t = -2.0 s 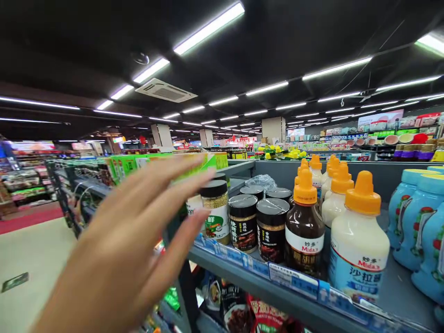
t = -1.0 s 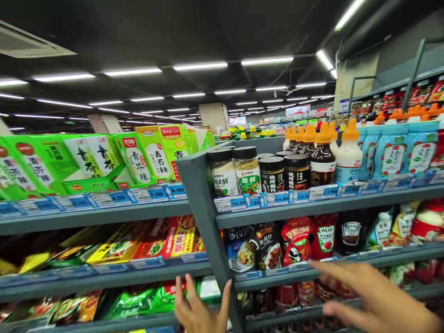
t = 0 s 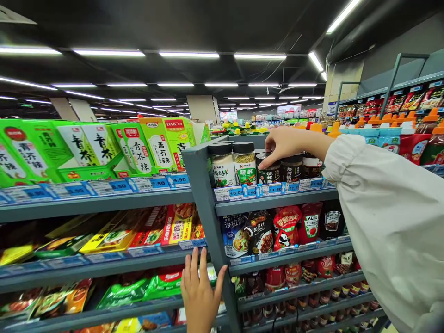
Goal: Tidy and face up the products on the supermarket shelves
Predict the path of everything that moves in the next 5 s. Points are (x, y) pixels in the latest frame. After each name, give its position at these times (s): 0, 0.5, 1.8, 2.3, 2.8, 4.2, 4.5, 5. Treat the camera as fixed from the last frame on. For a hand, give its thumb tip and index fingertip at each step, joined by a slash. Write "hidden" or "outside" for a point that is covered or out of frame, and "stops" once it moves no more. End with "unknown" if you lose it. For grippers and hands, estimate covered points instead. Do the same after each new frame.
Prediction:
left hand: (223, 265)/(204, 250) (223, 263)/(204, 247) (224, 265)/(204, 248) (221, 266)/(203, 250) (221, 267)/(202, 249) (272, 297)/(271, 274) (237, 279)/(242, 261) (217, 271)/(204, 255)
right hand: (259, 168)/(270, 158) (281, 159)/(283, 148) (269, 130)/(269, 124) (272, 157)/(268, 153) (261, 154)/(263, 145) (236, 117)/(239, 114) (223, 147)/(243, 143) (238, 156)/(242, 145)

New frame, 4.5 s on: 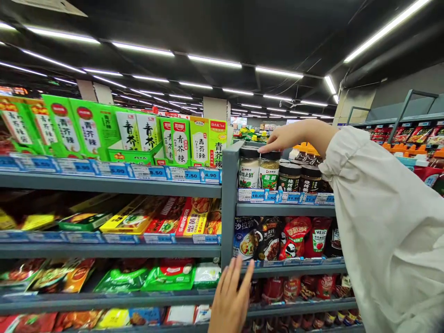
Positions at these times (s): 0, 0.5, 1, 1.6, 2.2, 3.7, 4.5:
left hand: (244, 284)/(252, 265) (224, 272)/(218, 253) (222, 273)/(218, 253) (223, 272)/(218, 251) (227, 274)/(217, 251) (354, 258)/(339, 234) (340, 246)/(326, 236)
right hand: (255, 153)/(269, 152) (266, 163)/(267, 154) (247, 160)/(253, 145) (252, 160)/(248, 147) unknown

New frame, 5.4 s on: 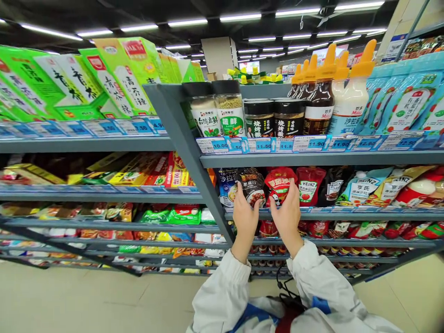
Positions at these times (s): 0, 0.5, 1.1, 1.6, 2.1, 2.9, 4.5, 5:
left hand: (261, 198)/(238, 183) (252, 200)/(239, 180) (238, 203)/(241, 186) (256, 206)/(252, 189) (356, 210)/(357, 193) (366, 194)/(347, 183) (334, 262)/(330, 243) (325, 276)/(320, 255)
right hand: (273, 195)/(292, 179) (264, 202)/(279, 188) (238, 205)/(260, 188) (280, 217)/(288, 198) (392, 215)/(404, 204) (382, 195)/(416, 180) outside outside

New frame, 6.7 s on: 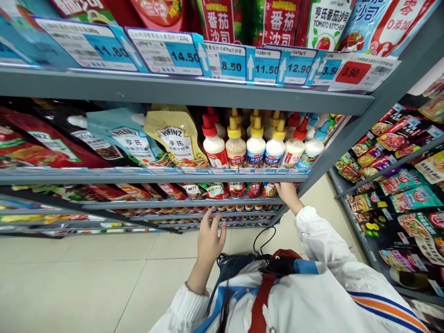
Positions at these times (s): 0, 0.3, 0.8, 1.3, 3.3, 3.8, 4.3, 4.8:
left hand: (224, 222)/(224, 214) (222, 227)/(223, 218) (223, 229)/(228, 224) (202, 235)/(208, 229) (174, 240)/(181, 233) (186, 248)/(193, 239) (169, 299)/(175, 287) (157, 271)/(164, 261)

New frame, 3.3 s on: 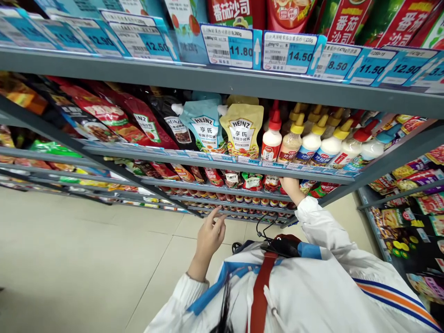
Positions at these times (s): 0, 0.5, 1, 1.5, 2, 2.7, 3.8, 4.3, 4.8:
left hand: (221, 221)/(227, 215) (231, 230)/(237, 223) (217, 270)/(221, 262) (206, 245)/(212, 238) (150, 228)/(158, 224) (176, 190)/(175, 177) (196, 169)/(192, 165) (165, 213)/(166, 198) (113, 246)/(119, 235)
right hand: (280, 173)/(280, 164) (267, 184)/(266, 177) (261, 176)/(261, 175) (263, 193)/(269, 190) (223, 175)/(237, 170) (213, 174)/(219, 172) unknown

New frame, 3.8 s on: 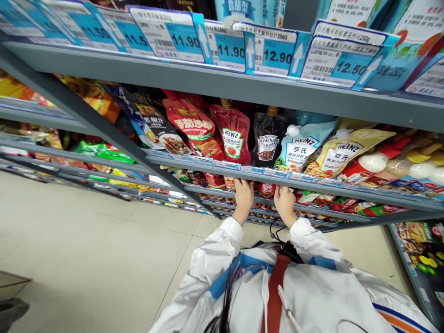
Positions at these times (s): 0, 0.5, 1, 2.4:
left hand: (252, 181)/(244, 176) (225, 229)/(224, 213) (176, 262)/(178, 249) (217, 184)/(206, 173)

